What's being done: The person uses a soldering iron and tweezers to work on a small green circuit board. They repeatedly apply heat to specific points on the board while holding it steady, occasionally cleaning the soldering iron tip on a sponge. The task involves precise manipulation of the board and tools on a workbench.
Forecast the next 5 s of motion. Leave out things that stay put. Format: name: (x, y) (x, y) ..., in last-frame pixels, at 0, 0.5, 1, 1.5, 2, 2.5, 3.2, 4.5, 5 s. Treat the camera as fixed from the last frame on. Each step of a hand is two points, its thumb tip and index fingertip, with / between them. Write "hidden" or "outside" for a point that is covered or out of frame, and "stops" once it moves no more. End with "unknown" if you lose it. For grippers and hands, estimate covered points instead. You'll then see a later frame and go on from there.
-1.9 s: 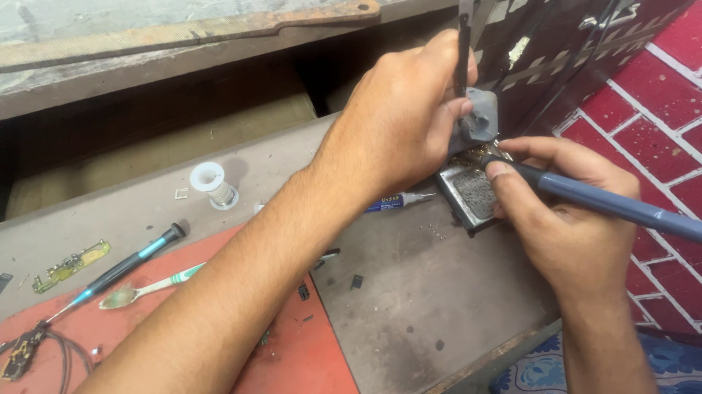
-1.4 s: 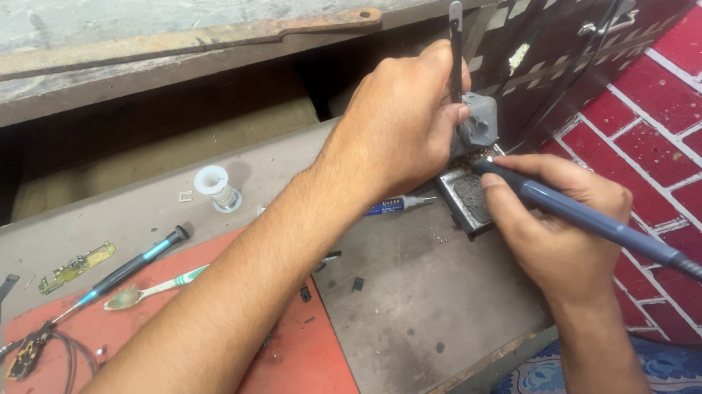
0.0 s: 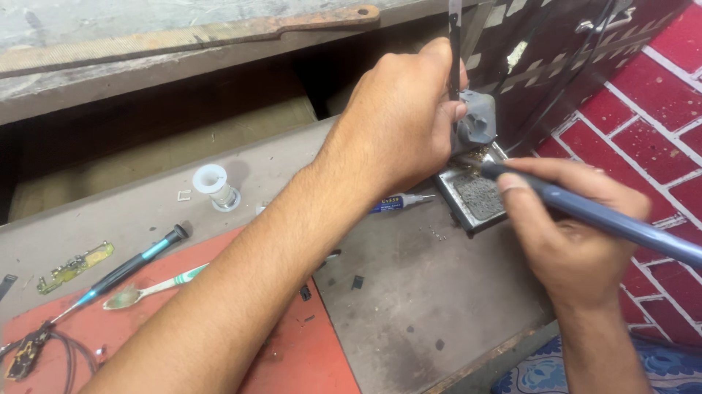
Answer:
blue-handled soldering iron: (587, 211) (570, 211) (568, 213) (575, 210) (573, 209) (573, 219) (573, 214) (557, 249) (488, 266)
black tweezers: (454, 61) (458, 63) (453, 61) (454, 61) (455, 62) (455, 64) (458, 63) (307, 73) (83, 172)
left hand: (456, 106)/(450, 81) (458, 107)/(451, 79) (455, 108)/(447, 81) (456, 107)/(448, 80) (455, 110)/(449, 82) (456, 110)/(449, 83) (457, 110)/(450, 84) (328, 132)/(320, 98) (143, 206)/(130, 181)
right hand: (510, 174)/(514, 155) (495, 175)/(501, 150) (497, 174)/(501, 156) (494, 178)/(496, 156) (503, 177)/(506, 155) (502, 175)/(506, 156) (502, 175)/(503, 157) (551, 228)/(511, 220) (440, 263)/(420, 239)

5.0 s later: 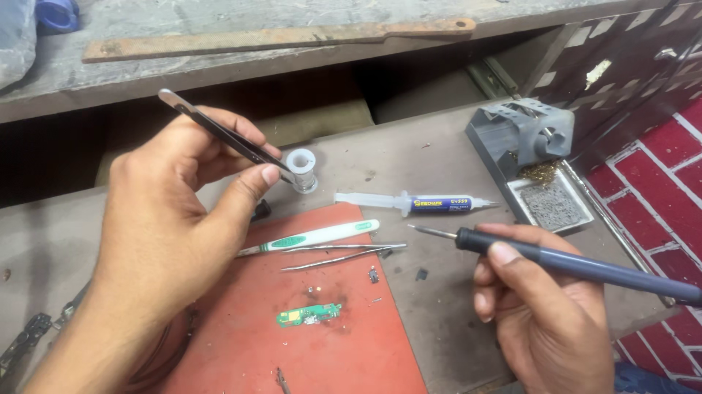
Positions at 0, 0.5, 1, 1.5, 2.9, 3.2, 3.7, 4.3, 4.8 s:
blue-handled soldering iron: (559, 260) (549, 264) (545, 265) (548, 268) (537, 263) stops
black tweezers: (227, 134) (236, 154) (240, 117) (296, 157) (360, 213) stops
white solder wire spool: (303, 171) (303, 171) (303, 171) (318, 183) (380, 233) stops
left hand: (266, 168)/(260, 146) (267, 173)/(259, 155) (244, 152)/(244, 152) (311, 185)/(307, 159) (372, 232)/(388, 198) stops
right hand: (510, 254)/(490, 230) (501, 256)/(482, 237) (498, 258)/(475, 237) (498, 260)/(476, 238) (486, 252)/(468, 233) (484, 252)/(468, 233) stops

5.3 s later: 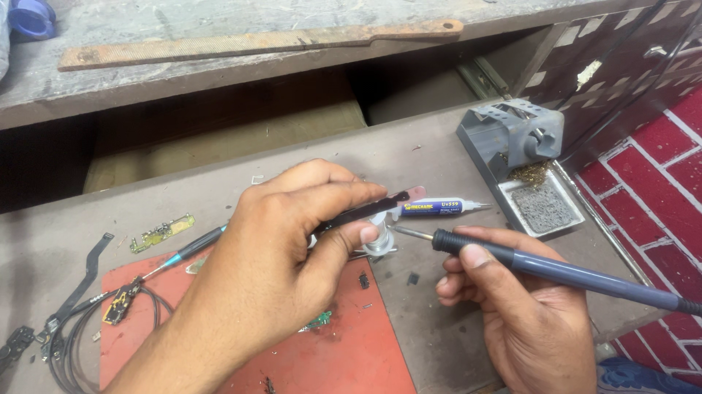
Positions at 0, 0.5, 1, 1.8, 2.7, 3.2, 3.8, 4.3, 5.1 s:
blue-handled soldering iron: (532, 264) (529, 276) (528, 279) (529, 278) (546, 276) (534, 276) (463, 331) (477, 341) (421, 352)
black tweezers: (359, 211) (355, 209) (354, 208) (356, 209) (285, 185) (262, 267) (216, 333) (206, 315) (230, 342)
white solder wire spool: (376, 235) (374, 236) (374, 236) (375, 237) (302, 193) (292, 191) stops
left hand: (371, 227)/(383, 195) (364, 221)/(378, 192) (366, 220)/(380, 192) (367, 222)/(380, 193) (301, 206)/(294, 143) (252, 283)/(272, 253) (259, 344)/(250, 326) (249, 337)/(249, 305) (265, 347)/(251, 318)
right hand: (479, 253)/(463, 235) (476, 267)/(464, 237) (472, 270)/(462, 240) (475, 268)/(464, 238) (494, 262)/(476, 242) (498, 266)/(480, 245) (413, 324)/(416, 301) (439, 324)/(445, 299) (382, 345)/(396, 319)

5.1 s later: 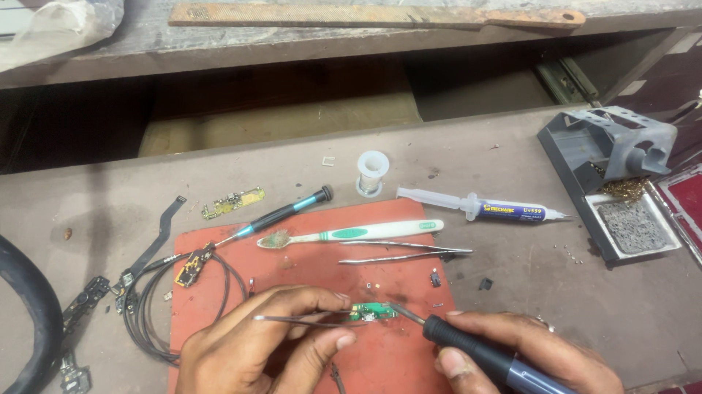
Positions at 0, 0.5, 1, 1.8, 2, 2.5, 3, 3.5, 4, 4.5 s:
blue-handled soldering iron: (496, 362) (492, 364) (483, 372) (480, 374) (480, 366) (478, 366) (461, 375) (440, 380) stops
right hand: (451, 348)/(467, 323) (446, 351)/(462, 323) (438, 363)/(450, 328) (429, 363)/(440, 330) (431, 353)/(445, 327) (429, 351)/(444, 325) (418, 357)/(438, 336) (420, 377)/(430, 344) (417, 369)/(433, 344) (414, 361)/(438, 343)

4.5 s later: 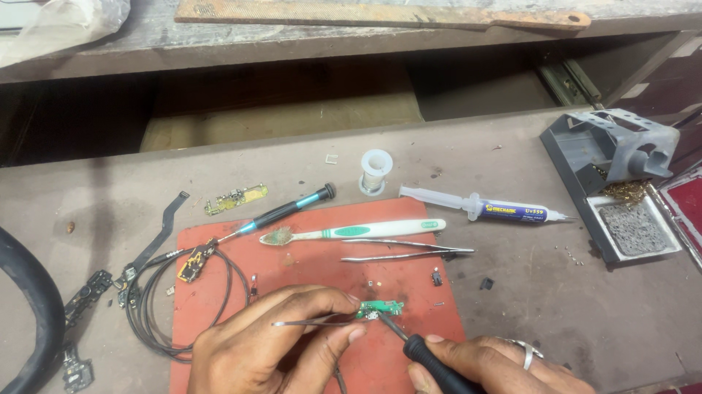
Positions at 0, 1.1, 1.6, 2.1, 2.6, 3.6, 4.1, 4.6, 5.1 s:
blue-handled soldering iron: (444, 375) (444, 375) (445, 375) (448, 370) (454, 376) (462, 387) stops

